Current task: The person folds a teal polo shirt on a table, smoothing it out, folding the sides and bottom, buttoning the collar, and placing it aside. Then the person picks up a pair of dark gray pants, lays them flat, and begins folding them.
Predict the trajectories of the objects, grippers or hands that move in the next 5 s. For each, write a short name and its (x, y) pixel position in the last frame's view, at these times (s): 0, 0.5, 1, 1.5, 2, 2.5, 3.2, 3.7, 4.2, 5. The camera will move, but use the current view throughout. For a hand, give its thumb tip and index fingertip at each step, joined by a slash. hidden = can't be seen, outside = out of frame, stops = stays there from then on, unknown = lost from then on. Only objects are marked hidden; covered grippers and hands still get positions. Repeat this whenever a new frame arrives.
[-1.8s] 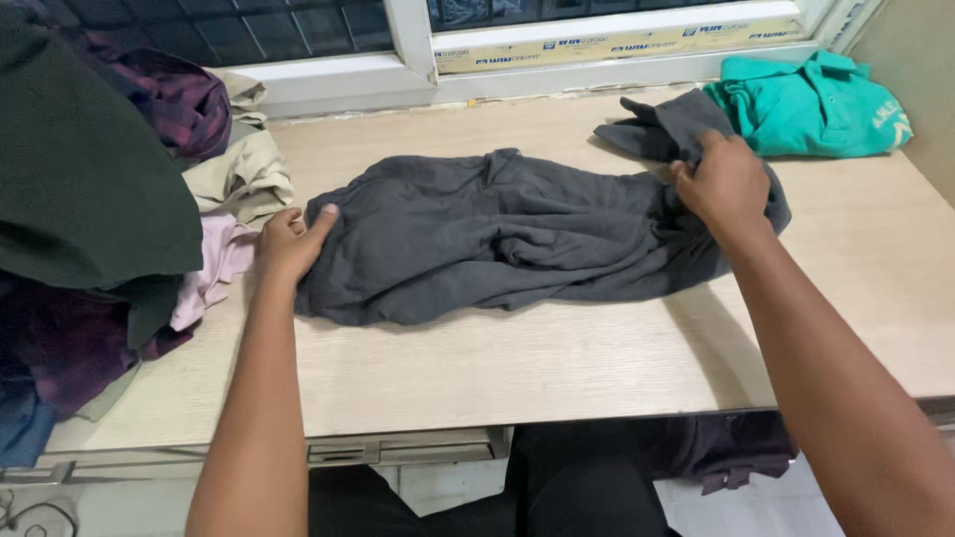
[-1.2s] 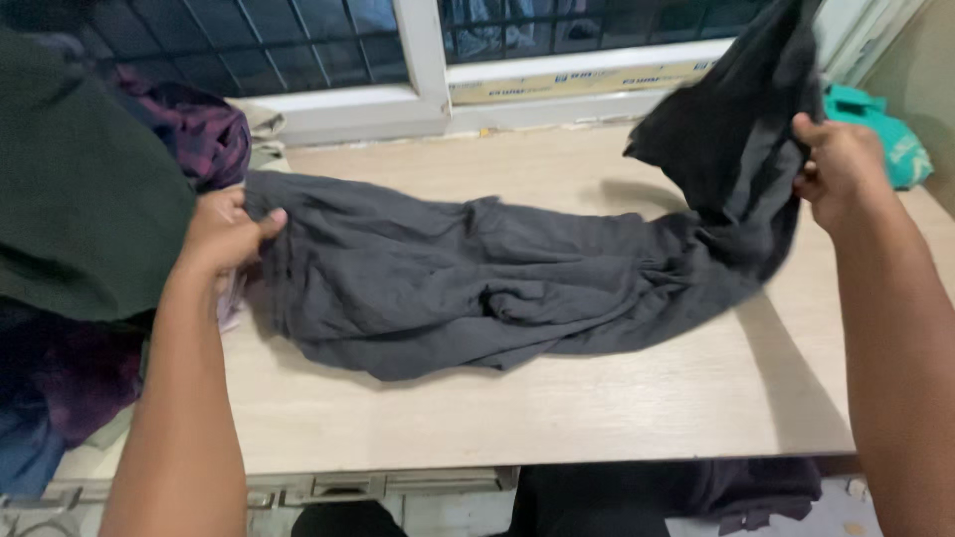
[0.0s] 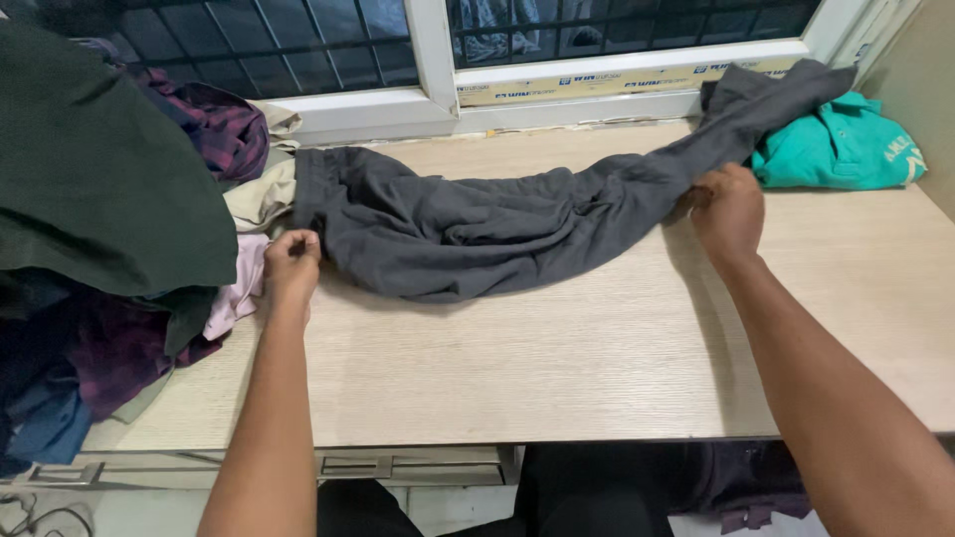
dark gray cargo pants: (522, 227) (537, 226) (523, 251) (522, 270) (525, 268) (548, 311) (543, 271) (526, 277) (514, 270) (514, 286)
left hand: (317, 236)/(313, 234) (259, 216)/(269, 223) (239, 253)/(232, 279) (278, 316)/(232, 307) (347, 267)/(327, 236) (321, 265)/(288, 243) (271, 182)/(252, 168) (299, 210)/(297, 202) (249, 277)/(243, 262) (214, 278)/(214, 275)
right hand: (702, 190)/(697, 186) (721, 263)/(723, 206) (759, 268)/(780, 259) (776, 240)/(779, 228) (757, 226)/(761, 215) (747, 240)/(776, 209) (793, 111)/(799, 106) (675, 191)/(673, 187) (648, 299)/(673, 283) (759, 247)/(752, 236)

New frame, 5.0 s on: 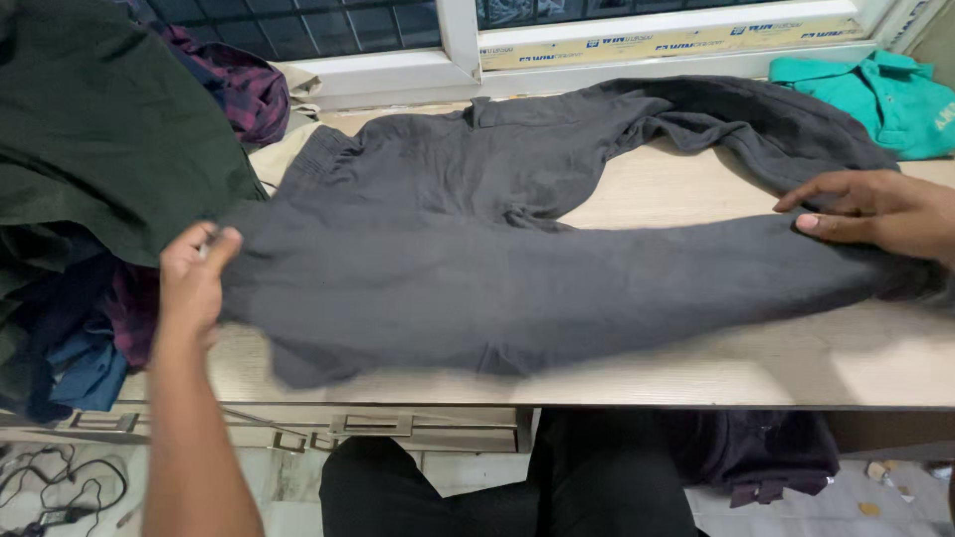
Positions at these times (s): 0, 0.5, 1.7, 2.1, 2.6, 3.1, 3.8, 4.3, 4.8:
dark gray cargo pants: (530, 261) (519, 284) (540, 283) (538, 282) (550, 278) (538, 284) (527, 289) stops
left hand: (237, 241)/(238, 240) (300, 287)/(263, 267) (352, 268)/(332, 248) (347, 279)/(341, 263) (385, 297)/(356, 264) (371, 290)/(334, 258) (356, 274)/(329, 257) (525, 222)/(513, 206) (503, 217)/(500, 219)
right hand: (784, 223)/(778, 213) (817, 230)/(819, 220) (944, 167)/outside (869, 257)/(904, 248) (837, 249)/(884, 228) (934, 270)/outside outside (779, 183)/(780, 169) (887, 175)/(872, 169)

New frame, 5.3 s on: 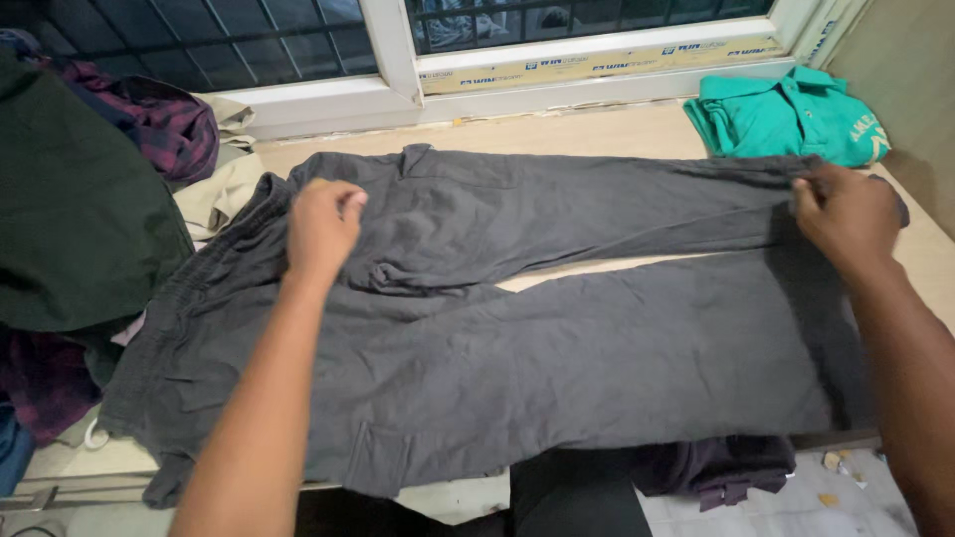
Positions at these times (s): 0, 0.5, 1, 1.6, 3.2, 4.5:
dark gray cargo pants: (492, 313) (473, 313) (480, 308) (482, 328) (491, 367) (512, 332)
left hand: (361, 198)/(356, 193) (317, 175)/(291, 153) (288, 168)/(264, 159) (117, 298)/(121, 305) (129, 408)/(117, 394) (217, 285)/(232, 284)
right hand: (801, 190)/(809, 189) (721, 194)/(725, 163) (751, 176)/(764, 169) (769, 212)/(768, 216) (820, 310)/(875, 290) (505, 268)/(501, 253)

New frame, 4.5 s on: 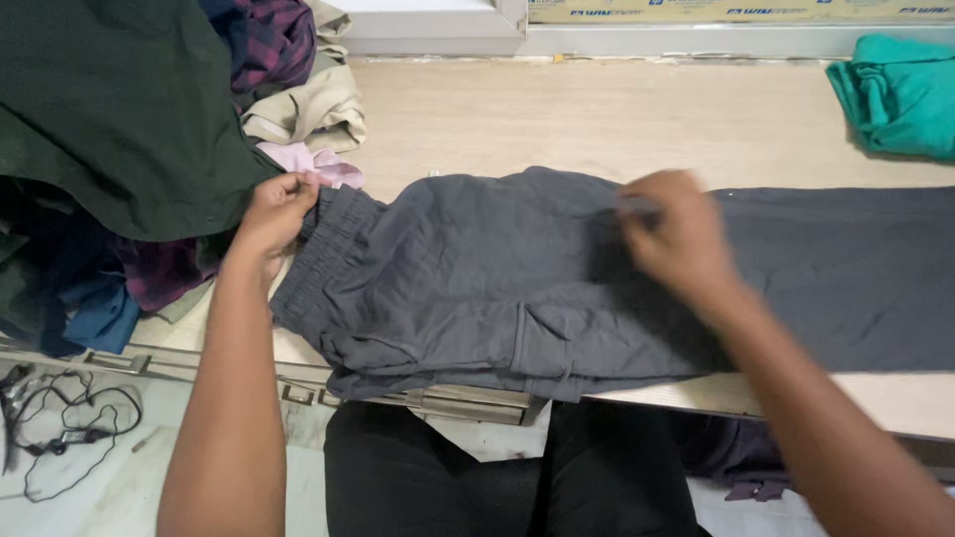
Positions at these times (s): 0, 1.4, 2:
dark gray cargo pants: (597, 283) (562, 269) (555, 274)
left hand: (317, 188)/(329, 190) (301, 228)/(275, 195) (290, 254)/(290, 215)
right hand: (624, 212)/(625, 195) (444, 250)/(425, 232) (376, 336)/(357, 305)

